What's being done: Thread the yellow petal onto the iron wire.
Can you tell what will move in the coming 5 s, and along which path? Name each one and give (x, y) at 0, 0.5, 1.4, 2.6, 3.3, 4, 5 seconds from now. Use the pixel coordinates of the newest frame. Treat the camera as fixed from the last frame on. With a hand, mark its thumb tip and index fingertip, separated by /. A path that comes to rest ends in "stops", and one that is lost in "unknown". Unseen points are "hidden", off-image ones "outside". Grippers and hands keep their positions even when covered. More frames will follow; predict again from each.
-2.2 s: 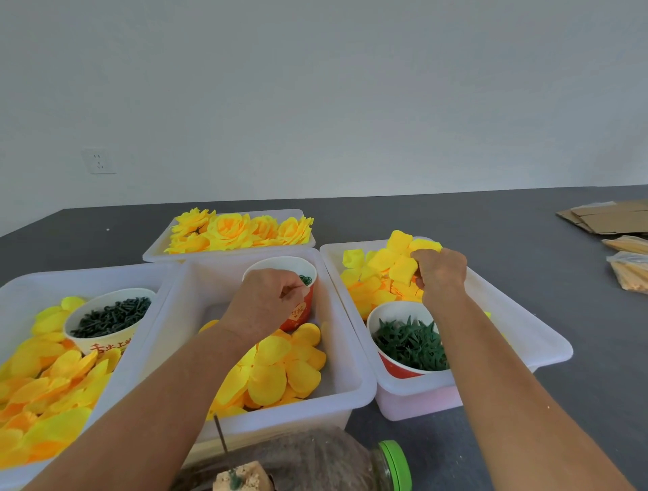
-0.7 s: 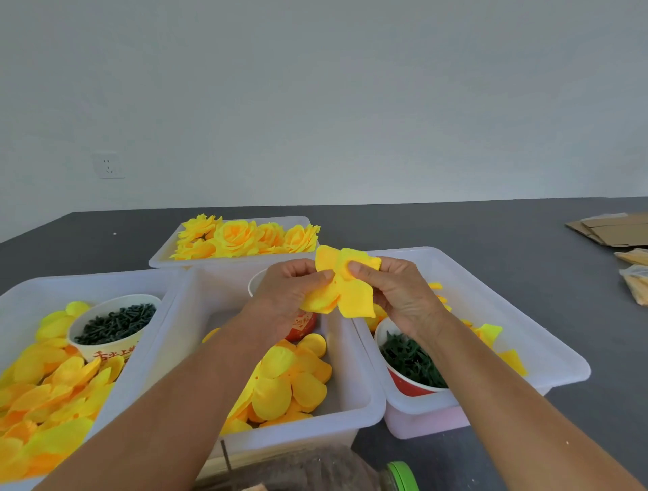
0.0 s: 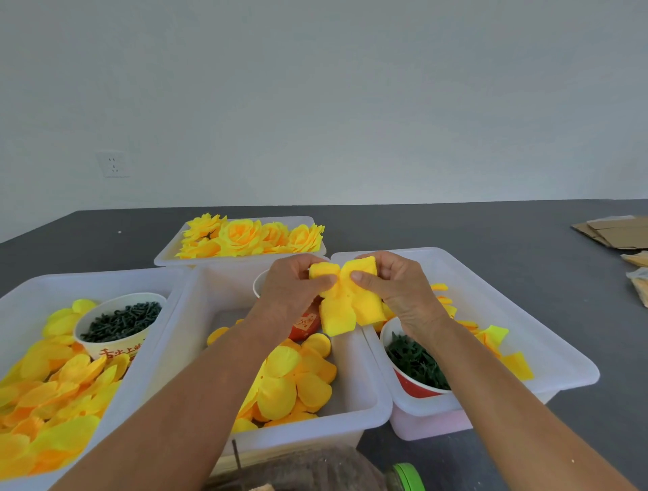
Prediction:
stack of yellow fabric petals: (346, 291) (341, 282) (337, 288) (335, 300) (336, 292) (345, 292) (341, 283)
left hand: (333, 274)/(334, 266) (333, 279)/(330, 273) (338, 274)/(342, 267) (340, 272)/(337, 270) (345, 273)/(339, 276) (345, 278)/(341, 277) (333, 280)/(328, 262)
right hand: (353, 272)/(354, 261) (351, 279)/(357, 269) (358, 266)/(339, 270) (343, 280)/(343, 278) (342, 286)/(343, 276) (349, 271)/(350, 289) (362, 262)/(359, 260)

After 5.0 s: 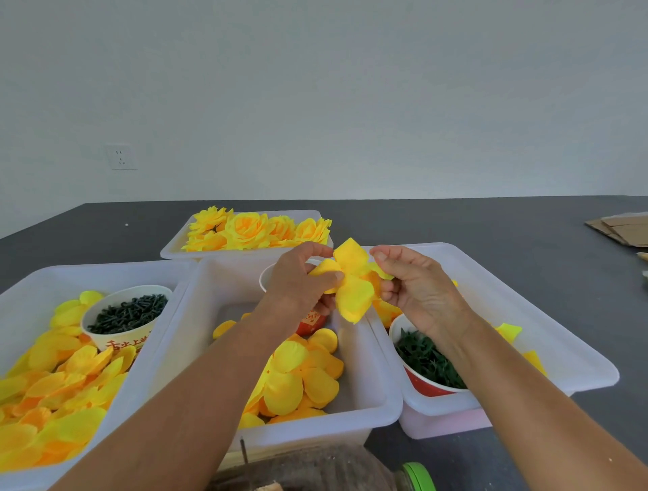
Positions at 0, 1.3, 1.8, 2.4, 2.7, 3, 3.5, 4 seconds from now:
stack of yellow fabric petals: (349, 277) (338, 276) (329, 265) (340, 265) (359, 281) (344, 288) (358, 306) (357, 292)
thin yellow fabric petal: hidden (392, 245) (395, 264) hidden hidden hidden hidden hidden
left hand: (341, 274)/(336, 256) (330, 283)/(315, 260) (326, 271)/(315, 255) (330, 271)/(324, 260) (354, 277)/(352, 271) (339, 266)/(336, 268) (360, 273)/(357, 275) (354, 273)/(344, 277)
right hand: (371, 256)/(368, 254) (410, 245)/(408, 252) (398, 267)/(398, 263) (401, 270)/(401, 272) (371, 253)/(369, 251) (355, 278)/(365, 271) (351, 281)/(358, 280) (362, 265)/(361, 263)

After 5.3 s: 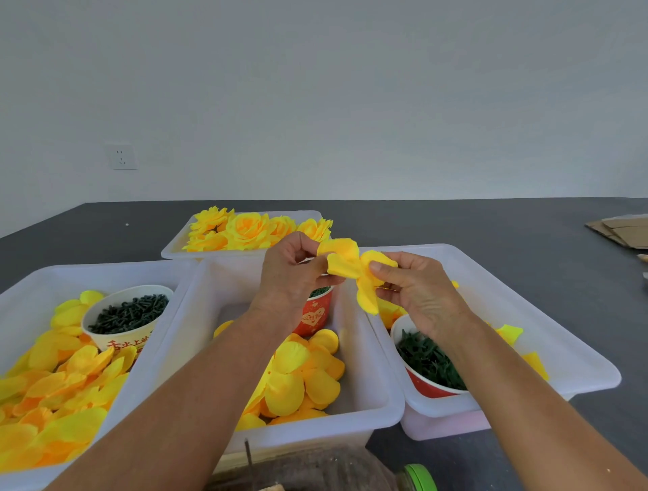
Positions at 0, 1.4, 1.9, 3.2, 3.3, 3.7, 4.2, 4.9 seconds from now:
stack of yellow fabric petals: (358, 270) (361, 301) (354, 294) (316, 264) (315, 264) (323, 264) (339, 265) (342, 269)
thin yellow fabric petal: hidden hidden hidden (395, 256) (400, 255) (422, 256) (402, 284) hidden
left hand: (336, 259)/(325, 259) (350, 286)/(352, 281) (345, 268)/(349, 267) (302, 255)/(294, 262) (300, 253)/(292, 261) (308, 251)/(302, 259) (324, 250)/(319, 261) (329, 254)/(326, 256)
right hand: (367, 265)/(366, 259) (362, 274)/(356, 259) (358, 279)/(358, 277) (407, 243)/(414, 244) (414, 243)/(422, 248) (443, 263)/(445, 269) (419, 271)/(426, 285) (370, 248)/(375, 275)

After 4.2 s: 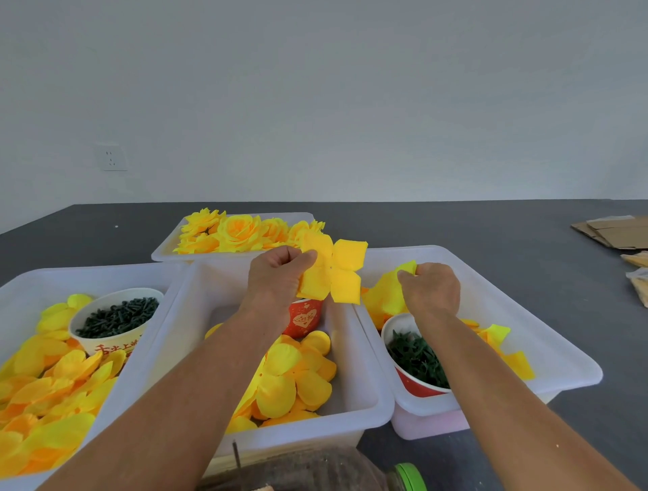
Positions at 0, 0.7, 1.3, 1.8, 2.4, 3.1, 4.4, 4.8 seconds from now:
stack of yellow fabric petals: (330, 267) (333, 270) (347, 282) (344, 291) (342, 288) (339, 282) (327, 274) (315, 256)
thin yellow fabric petal: hidden hidden hidden hidden hidden hidden (366, 287) (394, 274)
left hand: (315, 252)/(311, 263) (321, 256)/(318, 257) (338, 270)/(335, 271) (334, 262)/(333, 268) (342, 259)/(323, 270) (333, 266)/(336, 262) (323, 252)/(340, 254) (307, 239)/(314, 232)
right hand: (410, 273)/(416, 286) (361, 249)/(366, 277) (348, 267)/(345, 273) (347, 276)/(358, 289) (347, 271)/(376, 291) (356, 262)/(349, 263) (365, 264)/(376, 257) (405, 257)/(412, 247)

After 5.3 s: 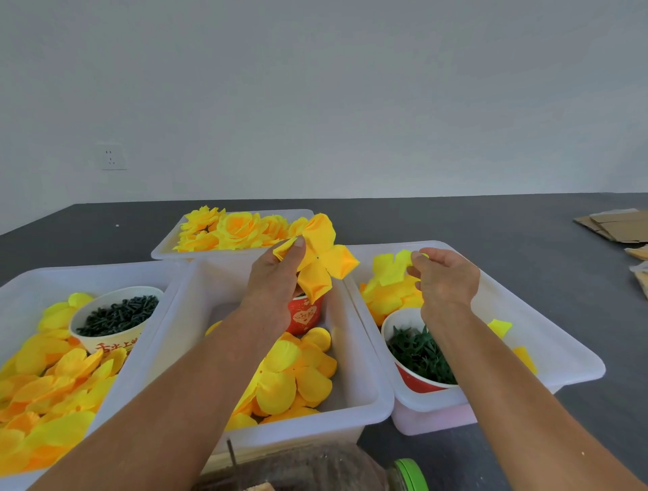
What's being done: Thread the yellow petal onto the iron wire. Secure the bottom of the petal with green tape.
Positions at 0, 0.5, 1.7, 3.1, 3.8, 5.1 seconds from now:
stack of yellow fabric petals: (318, 255) (323, 261) (404, 280) hidden hidden hidden
thin yellow fabric petal: (395, 269) (376, 294) hidden hidden hidden hidden
left hand: (302, 235)/(305, 233) (310, 240)/(314, 239) (305, 237)/(319, 254) (119, 314)/(119, 307) (140, 281)/(150, 285) outside/(212, 425)
right hand: (415, 253)/(419, 251) (383, 255)/(395, 241) (415, 287)/(414, 290) (215, 326)/(208, 331) (225, 332)/(221, 342) (302, 382)/(285, 390)

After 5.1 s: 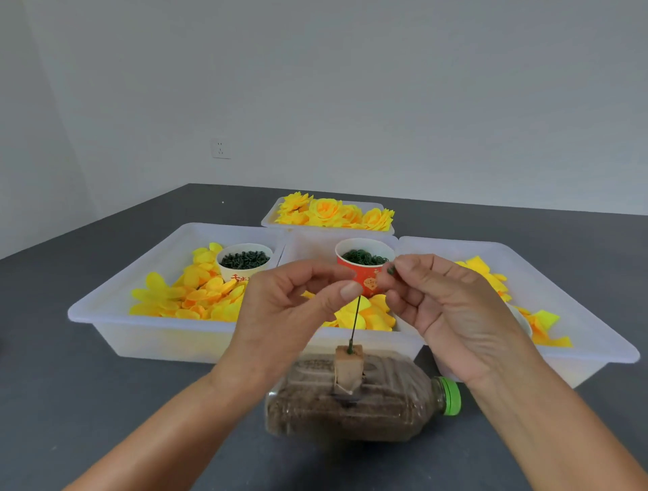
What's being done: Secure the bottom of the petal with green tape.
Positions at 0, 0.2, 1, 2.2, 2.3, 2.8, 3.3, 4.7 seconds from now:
small green plastic piece: (392, 270) (387, 284) (376, 289) (376, 267) (372, 261) (365, 263) stops
left hand: (360, 287)/(361, 275) (371, 325)/(366, 298) (366, 301)/(365, 300) (363, 295)/(366, 293) stops
right hand: (399, 270)/(391, 272) (394, 293)/(388, 284) (381, 289)/(374, 282) (383, 268)/(381, 261) (371, 259)/(376, 254) (364, 262)/(366, 255) (361, 259)/(364, 253) (359, 264)/(361, 254)

